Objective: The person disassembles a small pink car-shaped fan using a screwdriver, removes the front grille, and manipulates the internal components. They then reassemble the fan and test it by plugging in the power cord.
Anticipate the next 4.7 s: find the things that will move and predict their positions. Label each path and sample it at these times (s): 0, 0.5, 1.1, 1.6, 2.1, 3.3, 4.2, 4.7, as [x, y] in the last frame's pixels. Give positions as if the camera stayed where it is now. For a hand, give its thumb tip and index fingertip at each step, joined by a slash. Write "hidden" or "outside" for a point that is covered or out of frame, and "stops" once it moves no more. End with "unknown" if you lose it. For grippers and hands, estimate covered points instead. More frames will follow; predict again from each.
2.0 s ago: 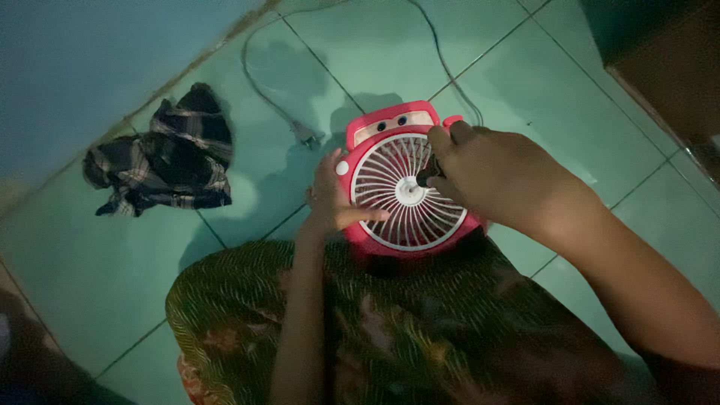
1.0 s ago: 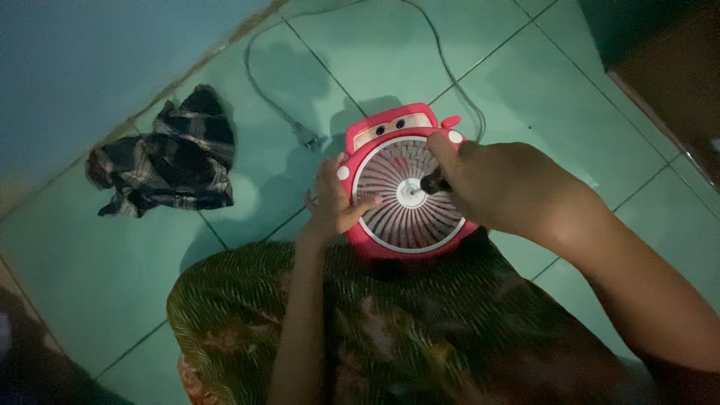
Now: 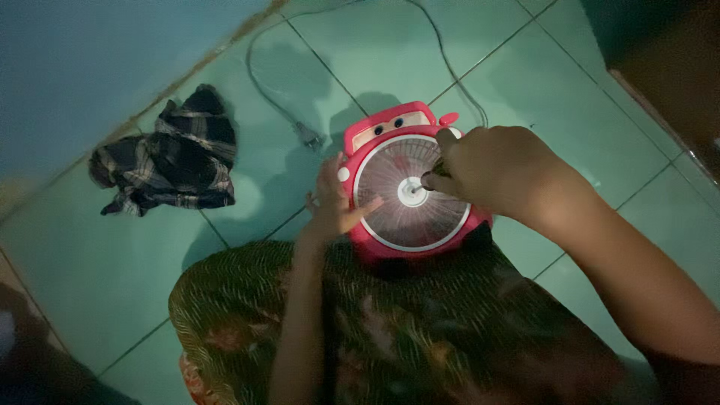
left hand: [378, 207]/[338, 157] [374, 182]/[334, 148] [379, 222]/[335, 159] [380, 195]/[341, 154] [380, 233]/[340, 165] [388, 203]/[373, 208] [373, 202]/[356, 183] [382, 206]/[364, 182]
right hand: [432, 187]/[463, 158] [426, 187]/[455, 156] [466, 180]/[458, 141] [476, 186]/[465, 163] [469, 177]/[434, 171] [431, 182]/[461, 151] [462, 182]/[457, 151] [463, 187]/[461, 145]

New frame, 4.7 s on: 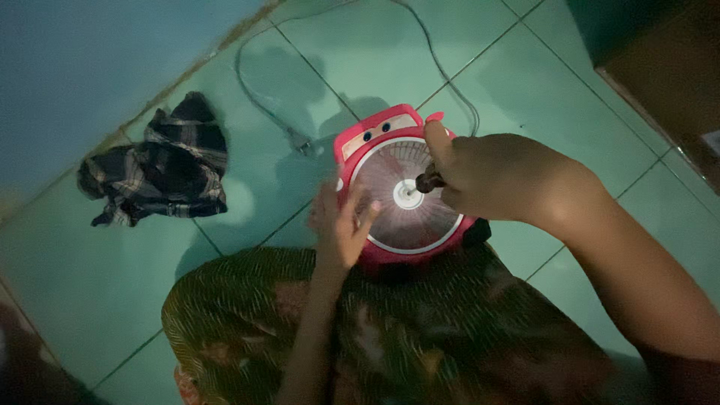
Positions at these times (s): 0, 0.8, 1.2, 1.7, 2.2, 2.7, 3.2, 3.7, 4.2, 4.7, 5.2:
left hand: [374, 208]/[356, 185] [349, 203]/[340, 189] [379, 209]/[364, 178] [370, 207]/[361, 192] [377, 213]/[366, 201] [376, 211]/[366, 181] [375, 187]/[374, 161] [368, 187]/[366, 169] [396, 243]/[389, 233] [400, 249]/[381, 253] [357, 216]/[354, 193]
right hand: [454, 188]/[451, 147] [433, 181]/[441, 137] [440, 178]/[450, 138] [424, 188]/[449, 150] [419, 193]/[444, 160] [444, 181]/[434, 142] [433, 188]/[424, 148] [434, 196]/[424, 148] [431, 193]/[437, 156] [435, 197]/[440, 147] [443, 169]/[413, 156]

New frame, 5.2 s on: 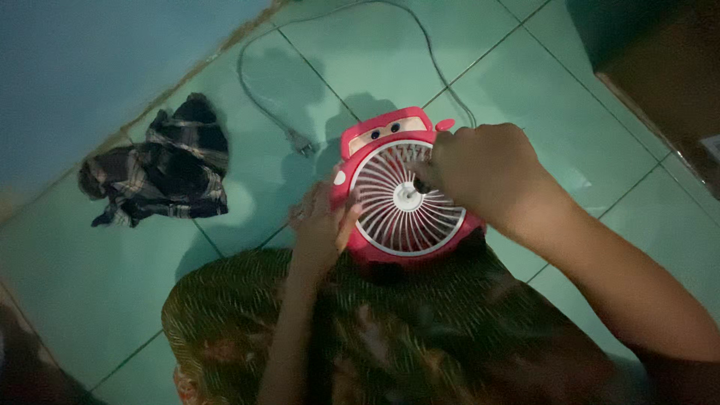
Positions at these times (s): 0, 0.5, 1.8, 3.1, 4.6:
left hand: [358, 214]/[355, 191] [350, 201]/[343, 180] [367, 210]/[350, 218] [389, 208]/[359, 163] [416, 220]/[392, 168]
right hand: [444, 166]/[414, 153] [448, 192]/[447, 158] [445, 203]/[442, 157] [420, 180]/[452, 164] [411, 174]/[434, 133]

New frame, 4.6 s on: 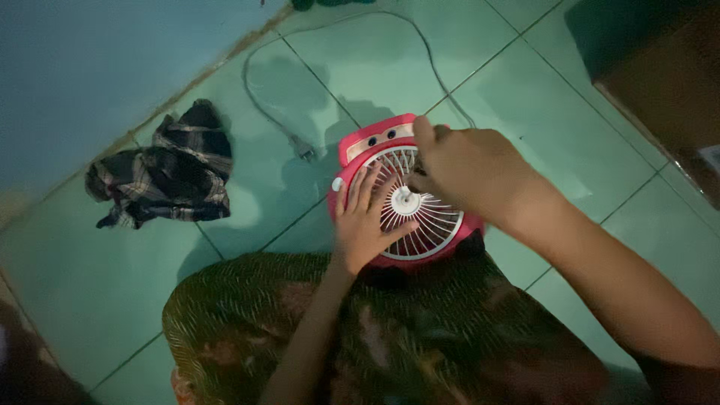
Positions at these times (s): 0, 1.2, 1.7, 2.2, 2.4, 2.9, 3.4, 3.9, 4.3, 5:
dark-handled screwdriver: [419, 179] [424, 185] [428, 200] [425, 179] [425, 183] [424, 189] [421, 189] [422, 186] [423, 191] [424, 197]
left hand: [418, 226]/[395, 174] [398, 223]/[375, 180] [399, 222]/[384, 185] [398, 221]/[383, 184] [400, 222]/[384, 183] [419, 236]/[381, 175] [417, 234]/[386, 178] [418, 234]/[381, 176] [414, 234]/[387, 176] [410, 236]/[392, 182]
right hand: [414, 181]/[436, 142] [408, 172]/[457, 154] [448, 216]/[442, 173] [419, 191]/[456, 162] [415, 184]/[455, 169] [446, 196]/[426, 154] [448, 192]/[439, 157] [409, 177]/[446, 174] [440, 192]/[424, 161] [444, 217]/[443, 172]

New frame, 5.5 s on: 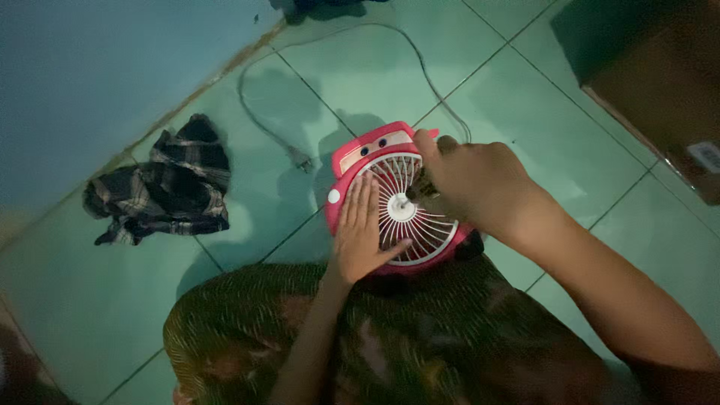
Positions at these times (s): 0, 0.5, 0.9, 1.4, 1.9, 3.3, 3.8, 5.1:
pink car-shaped fan: [398, 200] [398, 200] [400, 198] [398, 200] [395, 203] [422, 181] stops
white round fan grille: [402, 207] [401, 208] [403, 206] [401, 207] [398, 210] [422, 187] stops
dark-handled screwdriver: [421, 188] [411, 200] [422, 198] [415, 199] [421, 201] hidden hidden hidden
gray power cord with plug: [327, 36] [327, 36] [327, 36] [327, 36] [327, 36] [353, 25] [354, 51] [351, 78]
left hand: [412, 239]/[370, 180] [411, 241]/[371, 182] [414, 242]/[375, 181] [411, 239]/[383, 186] [411, 245]/[380, 184] [429, 105]/[438, 101] [439, 102]/[445, 91] [425, 75]/[414, 77]
right hand: [424, 197]/[430, 132] [432, 208]/[424, 204] [436, 207]/[436, 155] [406, 202]/[439, 198] [431, 219]/[442, 195] [455, 138]/[467, 126] [452, 126]/[460, 131] [446, 100]/[451, 97]

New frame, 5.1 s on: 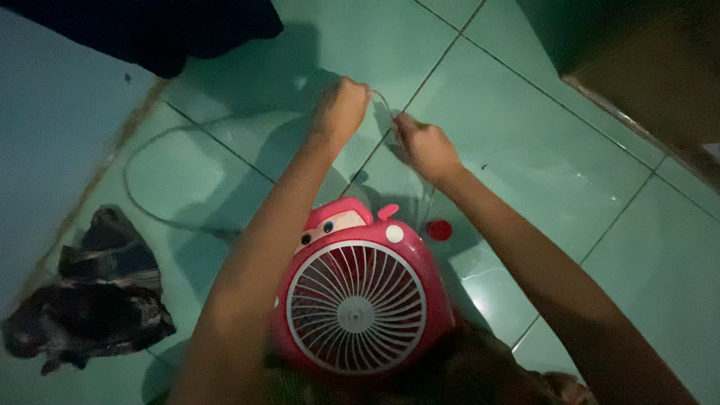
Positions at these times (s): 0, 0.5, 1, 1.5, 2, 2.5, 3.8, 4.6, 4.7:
gray power cord with plug: [287, 108] [286, 111] [291, 109] [290, 101] [304, 84] [302, 103] [275, 38] [260, 62] [260, 60]
left hand: [369, 97]/[358, 99] [373, 107]/[373, 104] [354, 74]/[342, 82] [332, 101]/[328, 110] [318, 90]/[312, 90] [338, 95]/[333, 91] [278, 71]/[278, 62] [257, 81]/[263, 70] [252, 71]/[261, 72]
right hand: [396, 130]/[402, 123] [402, 110]/[409, 104] [394, 102]/[404, 100] [389, 112]/[398, 111] [394, 110]/[400, 118] [368, 93]/[369, 85] [331, 69]/[339, 43] [316, 79]/[305, 61] [309, 74]/[308, 64]

